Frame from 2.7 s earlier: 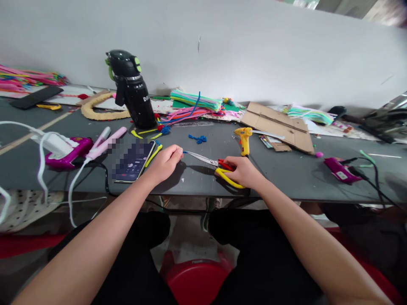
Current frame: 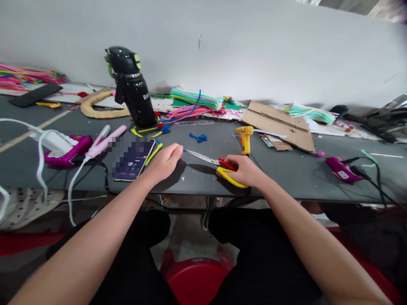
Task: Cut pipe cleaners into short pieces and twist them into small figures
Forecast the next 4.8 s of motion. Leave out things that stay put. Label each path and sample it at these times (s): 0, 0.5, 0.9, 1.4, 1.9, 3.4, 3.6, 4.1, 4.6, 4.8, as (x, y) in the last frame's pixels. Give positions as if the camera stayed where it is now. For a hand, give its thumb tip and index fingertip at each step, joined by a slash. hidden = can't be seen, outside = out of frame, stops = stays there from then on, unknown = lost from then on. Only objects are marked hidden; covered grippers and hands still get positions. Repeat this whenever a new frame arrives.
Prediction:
scissors with red and yellow handles: (219, 164) (219, 164) (219, 164) (219, 163) (219, 163) (218, 163) (218, 163) (220, 162) (212, 160) (210, 163)
right hand: (219, 173)/(229, 171) (219, 173)/(230, 171) (220, 172)/(230, 171) (219, 172)/(230, 171) (220, 173)/(231, 171) (220, 173)/(230, 172) (220, 172)/(231, 171) (220, 171)/(229, 170) (220, 164)/(222, 162) (204, 154)/(202, 146)

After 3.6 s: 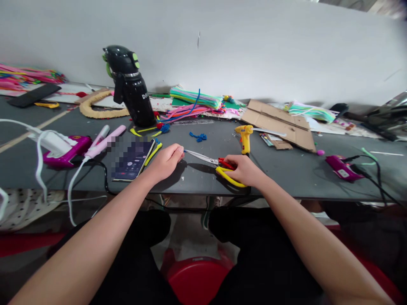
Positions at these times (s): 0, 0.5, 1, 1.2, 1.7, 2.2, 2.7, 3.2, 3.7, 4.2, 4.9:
scissors with red and yellow handles: (218, 163) (220, 161) (212, 159) stops
short blue pipe cleaner piece: (185, 151) (186, 151) (185, 148) (189, 148) (187, 149) (190, 139) (161, 167) (152, 165) (161, 162) stops
left hand: (184, 148)/(180, 159) (184, 148)/(181, 158) (181, 145)/(177, 156) (184, 146)/(182, 157) (187, 149)/(184, 163) (170, 153)/(174, 154) (120, 148)/(125, 145) (129, 159)/(122, 152) (120, 168)/(119, 154) (120, 166)/(117, 154) (115, 162)/(117, 156)
right hand: (220, 172)/(231, 171) (220, 170)/(229, 169) (220, 163)/(222, 161) (203, 154)/(201, 146) (188, 154)/(190, 154) (191, 144)/(194, 148) (161, 162)/(162, 164) (155, 161)/(155, 163) (164, 159)/(164, 161) stops

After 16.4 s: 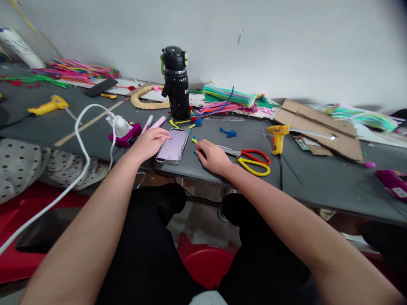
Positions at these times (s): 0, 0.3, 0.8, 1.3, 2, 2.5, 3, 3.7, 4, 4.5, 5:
left hand: (167, 139)/(171, 137) (168, 138)/(173, 135) (163, 136)/(167, 133) (164, 138)/(169, 134) (168, 136)/(170, 134) (167, 135)/(170, 131) (165, 137)/(167, 137) (171, 136)/(173, 135) (172, 135)/(174, 135) (173, 135)/(176, 133) (173, 133)/(178, 130)

